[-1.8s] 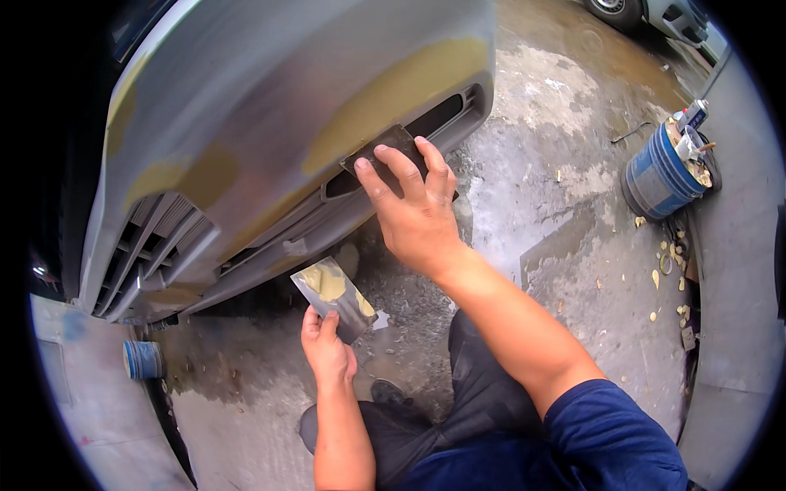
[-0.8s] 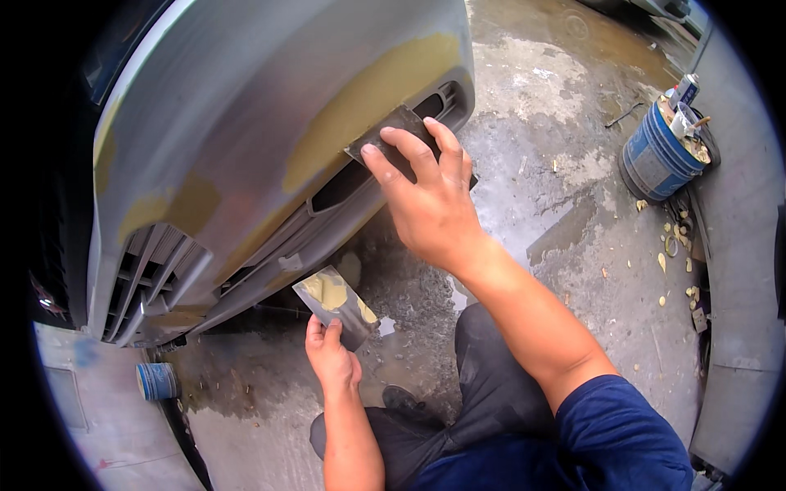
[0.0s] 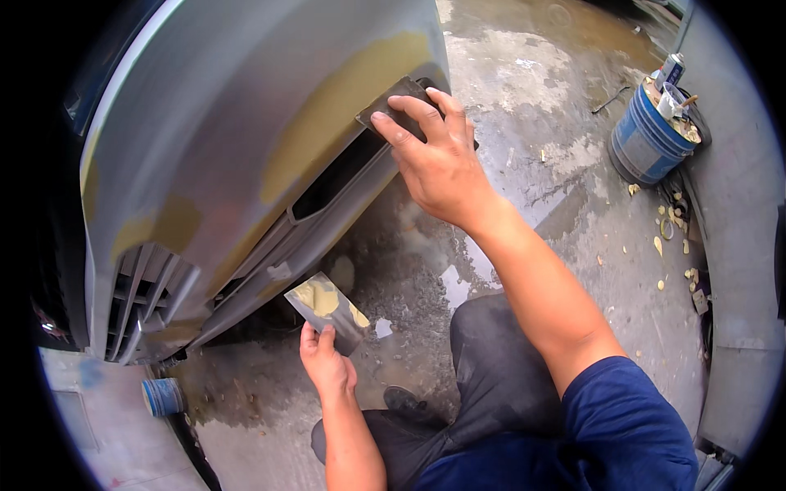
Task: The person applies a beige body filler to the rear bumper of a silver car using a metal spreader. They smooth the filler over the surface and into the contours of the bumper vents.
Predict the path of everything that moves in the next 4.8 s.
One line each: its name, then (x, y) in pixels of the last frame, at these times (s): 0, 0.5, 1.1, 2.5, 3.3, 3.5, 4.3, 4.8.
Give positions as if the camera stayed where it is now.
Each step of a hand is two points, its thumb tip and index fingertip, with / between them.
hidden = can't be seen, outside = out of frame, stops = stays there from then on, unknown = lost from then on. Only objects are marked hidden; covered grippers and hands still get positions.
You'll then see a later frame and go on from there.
dark metal spreader: (395, 108) (409, 114) (421, 97) (385, 140) (373, 321) (389, 287) (354, 168) (346, 173)
left hand: (329, 325)/(322, 308) (333, 325)/(326, 307) (335, 323)/(329, 306) (336, 326)/(328, 306) (332, 330)/(322, 304) (316, 332)/(307, 300) (327, 329)/(322, 305) (333, 326)/(326, 303)
right hand: (407, 151)/(380, 125) (416, 150)/(392, 127) (425, 134)/(405, 108) (395, 180)/(367, 156) (397, 344)/(369, 328) (411, 308)/(384, 291) (362, 215)/(341, 177) (348, 217)/(334, 178)

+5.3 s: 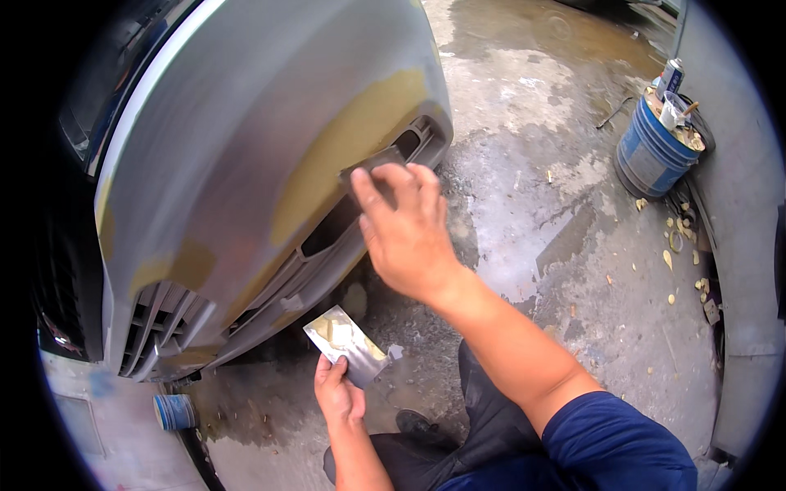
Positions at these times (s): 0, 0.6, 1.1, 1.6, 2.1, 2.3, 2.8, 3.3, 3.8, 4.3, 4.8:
dark metal spreader: (376, 174) (380, 161) (404, 140) (423, 123) (404, 141) (367, 190) (347, 306) (431, 134) (417, 142) (405, 160) (396, 166)
metal plate with beige filler: (346, 345) (350, 341) (351, 346) (354, 346) (352, 349) (350, 349) (335, 351) (329, 354) (332, 352) stops
left hand: (344, 358)/(336, 336) (347, 357)/(339, 334) (349, 359)/(340, 335) (352, 359)/(343, 337) (350, 363)/(341, 340) (349, 364)/(339, 341) (336, 367)/(325, 340) (329, 371)/(317, 342) (330, 369)/(320, 342) stops
right hand: (371, 219)/(361, 178) (371, 207)/(366, 160) (394, 175)/(396, 132) (411, 157)/(416, 120) (392, 177)/(400, 136) (358, 230)/(358, 184) (369, 341)/(344, 311) (422, 167)/(426, 127) (404, 183)/(412, 142) (399, 197)/(402, 157) (392, 204)/(396, 164)

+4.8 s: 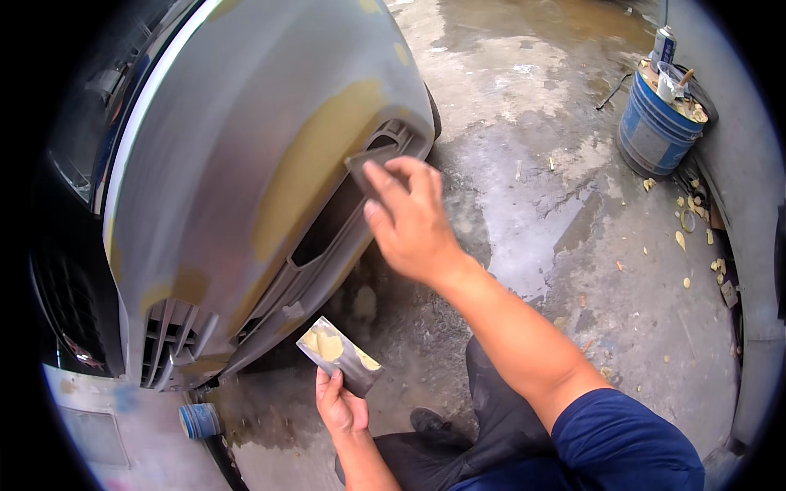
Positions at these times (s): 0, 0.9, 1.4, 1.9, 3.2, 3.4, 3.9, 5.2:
dark metal spreader: (373, 171) (322, 231) (319, 252) (344, 225) (360, 244) (407, 347) (433, 334) (509, 301)
metal plate with beige filler: (340, 356) (337, 353) (333, 355) (330, 360) (344, 351) (346, 343) (342, 341) (483, 242)
left hand: (337, 371)/(328, 346) (335, 371)/(325, 346) (333, 372)/(322, 348) (329, 375)/(318, 351) (343, 368)/(332, 343) (344, 359)/(335, 334) (347, 359)/(333, 337) outside
right hand: (373, 208)/(372, 170) (327, 266)/(313, 234) (325, 283)/(307, 254) (346, 264)/(339, 228) (375, 273)/(364, 240) (419, 362)/(395, 344) (445, 337)/(429, 292) (513, 283)/(515, 279)

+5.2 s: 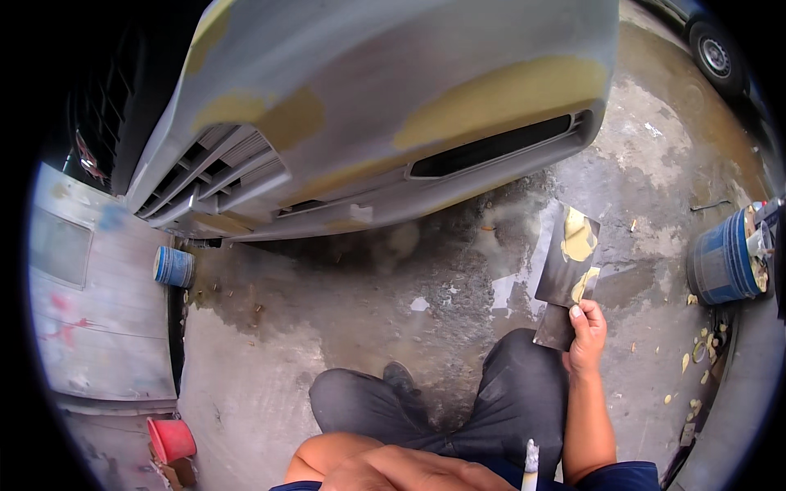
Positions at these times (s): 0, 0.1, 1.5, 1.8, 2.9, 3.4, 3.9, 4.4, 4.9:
dark metal spreader: (559, 322) (558, 322) (530, 320) (505, 320) (412, 333) (420, 329) (413, 345) (460, 277) (418, 296)
metal plate with beige filler: (569, 258) (567, 259) (516, 260) (483, 262) (329, 280) (383, 318) (388, 332) (381, 309) (372, 289)
cigarette: (531, 465) (534, 468) (379, 457) (338, 346) (303, 303) (337, 316) (349, 304) (335, 306) (327, 305)
left hand: outside outside outside (369, 350)/(376, 314) (329, 308)/(329, 286) (376, 336)/(380, 316) (370, 327)/(381, 313) (366, 317)/(372, 301) (359, 307)/(357, 296)
right hand: (572, 309)/(574, 306) (572, 310)/(574, 308) (539, 312)/(540, 308) (512, 312)/(512, 308) (415, 339)/(429, 313) (426, 337)/(439, 301) (443, 373)/(400, 359) (457, 322)/(447, 288) (421, 330)/(406, 306)

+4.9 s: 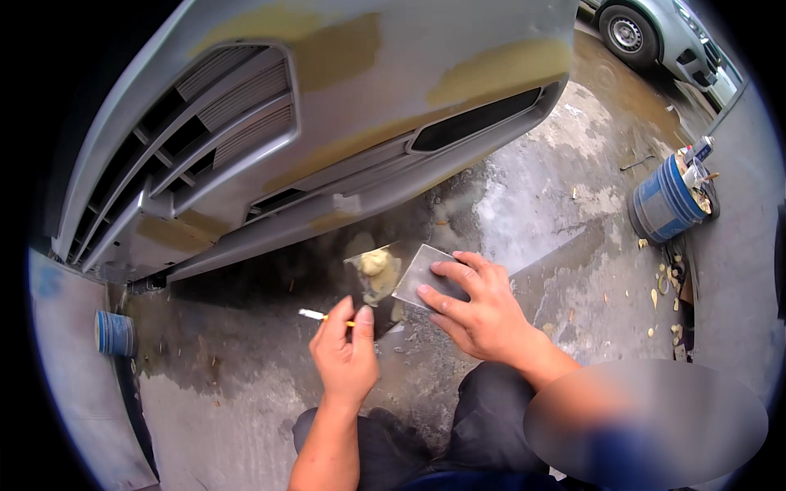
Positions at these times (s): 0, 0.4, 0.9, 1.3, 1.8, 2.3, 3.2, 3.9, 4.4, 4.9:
dark metal spreader: (430, 280) (450, 222) (417, 210) (417, 212) (421, 203) (431, 195) (455, 186) (483, 165) stops
metal plate with beige filler: (375, 286) (320, 312) (306, 329) (303, 329) (305, 329) (305, 329) (307, 324) (314, 320) (323, 313) (329, 311)
cigarette: (324, 318) (277, 327) (270, 338) (268, 338) (269, 336) (270, 334) (273, 331) (280, 326) (289, 320) (294, 316)
left hand: (365, 311)/(358, 299) (307, 326)/(306, 314) (297, 336)/(294, 325) (294, 336)/(291, 326) (297, 334)/(294, 328) (297, 333)/(294, 324) (300, 331)/(295, 321) (306, 325)/(303, 318) (315, 321)/(310, 314) (320, 317)/(315, 310)
right hand: (439, 319)/(423, 292) (449, 254)/(444, 225) (415, 238)/(405, 215) (413, 240)/(403, 218) (416, 229)/(410, 210) (428, 223)/(417, 201) (449, 209)/(442, 188) (475, 191)/(473, 167) (485, 191)/(482, 167) (486, 193)/(482, 166)

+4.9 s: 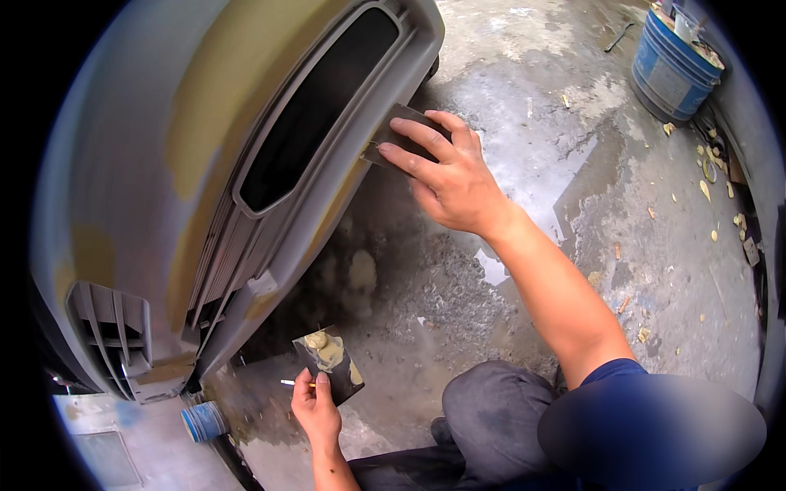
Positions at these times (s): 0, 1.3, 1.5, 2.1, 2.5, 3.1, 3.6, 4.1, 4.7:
dark metal spreader: (402, 139) (368, 207) (353, 224) (346, 256) (369, 359) (362, 213) (365, 213) (371, 196) (374, 190)
right hand: (423, 175)/(389, 151) (392, 245)/(354, 214) (381, 261)/(343, 230) (369, 299)/(333, 270) (405, 391)/(364, 374) (366, 252)/(349, 208) (369, 250)/(357, 208) (371, 236)/(362, 193) (375, 233)/(367, 191)

